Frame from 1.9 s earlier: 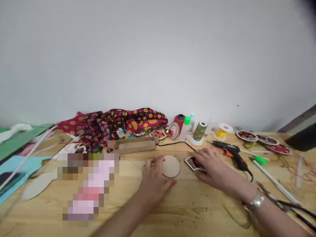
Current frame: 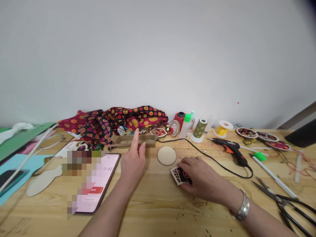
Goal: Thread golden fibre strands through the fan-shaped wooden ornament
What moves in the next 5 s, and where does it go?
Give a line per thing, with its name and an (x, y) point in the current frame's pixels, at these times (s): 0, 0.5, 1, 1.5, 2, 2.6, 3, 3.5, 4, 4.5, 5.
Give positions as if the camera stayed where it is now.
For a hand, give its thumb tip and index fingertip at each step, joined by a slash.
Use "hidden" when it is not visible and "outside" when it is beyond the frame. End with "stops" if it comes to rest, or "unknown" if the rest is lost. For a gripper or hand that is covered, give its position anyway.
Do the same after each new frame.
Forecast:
fan-shaped wooden ornament: (182, 176) (177, 175) (177, 190) (174, 173) (182, 161) (181, 167) (180, 169) (181, 165) (178, 165) (177, 197) (177, 198)
round wooden disc: (166, 155) (166, 155) (166, 156) (178, 161) (200, 173) (200, 173) (200, 173) (200, 173) (200, 173) (194, 165) (193, 165)
left hand: (143, 144)/(136, 131) (169, 164)/(166, 160) (171, 175)/(173, 177) (162, 162)/(165, 162) (170, 155)/(171, 151) (173, 162)/(176, 157) (172, 164)/(176, 161) (173, 165)/(175, 156) (171, 163)/(172, 161) (169, 196)/(170, 189) (166, 196)/(168, 193)
right hand: (184, 182)/(182, 175) (176, 181)/(171, 169) (172, 160)/(170, 151) (186, 173)/(178, 162) (188, 154)/(183, 157) (186, 161)/(184, 164) (186, 162)/(185, 166) (186, 158)/(186, 163) (202, 142)/(196, 141) (193, 176)/(192, 156) (191, 175)/(189, 155)

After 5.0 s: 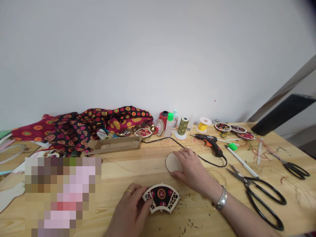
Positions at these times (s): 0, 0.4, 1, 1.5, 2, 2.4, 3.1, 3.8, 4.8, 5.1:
fan-shaped wooden ornament: (161, 197) (161, 196) (162, 196) (161, 196) (161, 196) (162, 182) (165, 177) stops
round wooden disc: (175, 163) (199, 142) (202, 153) (195, 149) (197, 152) stops
bunch of golden fibre strands: (220, 176) (220, 176) (220, 176) (220, 176) (214, 195) (205, 185) (173, 164) (163, 162) (166, 160) (181, 177)
left hand: (150, 197)/(153, 193) (150, 198)/(151, 184) (158, 205)/(158, 186) (158, 205)/(159, 186) (153, 206)/(156, 182) (157, 188)/(159, 171) (169, 153)/(171, 144) (164, 145)/(169, 140) (167, 152)/(173, 152) (173, 197)/(176, 196)
right hand: (174, 173)/(173, 154) (197, 150)/(200, 134) (203, 158)/(205, 145) (194, 153)/(194, 151) (194, 167)/(193, 171) (211, 159)/(209, 159) (174, 146)/(175, 150) (171, 133)/(167, 139) (170, 139)/(170, 144) (175, 142)/(173, 143)

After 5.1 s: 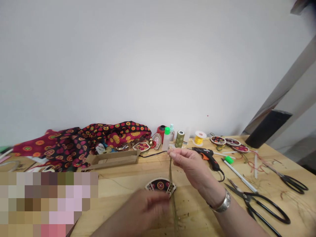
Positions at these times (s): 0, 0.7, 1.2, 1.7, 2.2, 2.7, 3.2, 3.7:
bunch of golden fibre strands: (171, 179) (164, 176) (163, 177) (163, 178) (163, 174) (164, 174) (161, 180) (161, 179)
left hand: (169, 211)/(173, 211) (163, 170)/(166, 176) (161, 170)/(165, 174) (163, 171)/(168, 177) (161, 169)/(168, 176) (162, 170)/(161, 165) (161, 170)/(162, 171) (159, 169)/(161, 170)
right hand: (171, 154)/(169, 156) (165, 161)/(164, 167) (161, 168)/(160, 170) (162, 169)/(163, 177) (164, 170)/(161, 177) (165, 171)/(162, 176) (162, 176)/(160, 187) (162, 178)/(162, 185)

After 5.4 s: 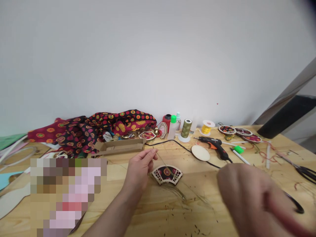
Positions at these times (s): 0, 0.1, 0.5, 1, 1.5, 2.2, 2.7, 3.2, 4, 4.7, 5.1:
bunch of golden fibre strands: (165, 166) (165, 165) (170, 166) (168, 165) (170, 162) (171, 161) stops
left hand: (156, 149)/(157, 153) (158, 150)/(159, 154) (168, 158)/(170, 161) (166, 156)/(169, 169) (170, 160)/(173, 166) (169, 159)/(173, 167) (170, 160)/(173, 168) (171, 162)/(173, 167) (169, 160)/(170, 163) (171, 166)/(172, 168) (170, 166)/(171, 166)

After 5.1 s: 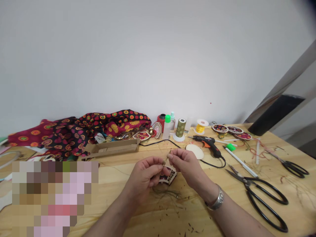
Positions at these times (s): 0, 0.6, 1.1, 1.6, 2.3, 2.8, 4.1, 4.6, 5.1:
bunch of golden fibre strands: (166, 161) (166, 161) (166, 161) (165, 160) (165, 159) (166, 161) (173, 162) (193, 160) (170, 158)
left hand: (164, 166)/(164, 166) (163, 166)/(164, 162) (162, 164)/(164, 162) (163, 160)/(164, 163) (163, 158)/(167, 169) (165, 163)/(167, 165) (169, 176)/(175, 179) (150, 177)/(158, 203) (162, 161)/(166, 151)
right hand: (168, 155)/(172, 163) (168, 155)/(172, 163) (168, 154)/(172, 162) (168, 155)/(172, 162) (167, 156)/(172, 163) (168, 155)/(172, 162) (179, 145)/(178, 154) (195, 134)/(198, 141) (168, 155)/(172, 161)

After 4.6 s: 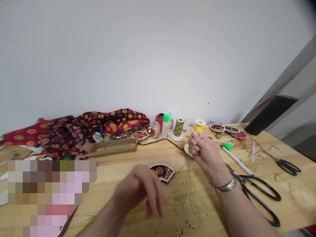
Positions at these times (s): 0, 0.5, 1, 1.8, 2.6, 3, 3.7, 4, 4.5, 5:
bunch of golden fibre strands: (190, 158) (167, 157) (163, 160) (164, 160) (161, 160) (157, 162) (159, 160) (160, 160) (162, 159) (163, 159)
left hand: (147, 175)/(155, 200) (160, 159)/(163, 150) (162, 160)/(167, 164) (163, 160)/(164, 164) (160, 158)/(162, 163) (157, 156)/(159, 161) (158, 155)/(158, 159) (160, 157)/(162, 162) (163, 159)/(164, 162) (164, 160)/(166, 163)
right hand: (192, 133)/(195, 140) (165, 153)/(169, 160) (163, 157)/(166, 163) (165, 154)/(162, 160) (165, 159)/(166, 167) (158, 172)/(159, 186) (170, 150)/(168, 152) (158, 164)/(156, 156) (163, 159)/(160, 158) (165, 158)/(163, 160)

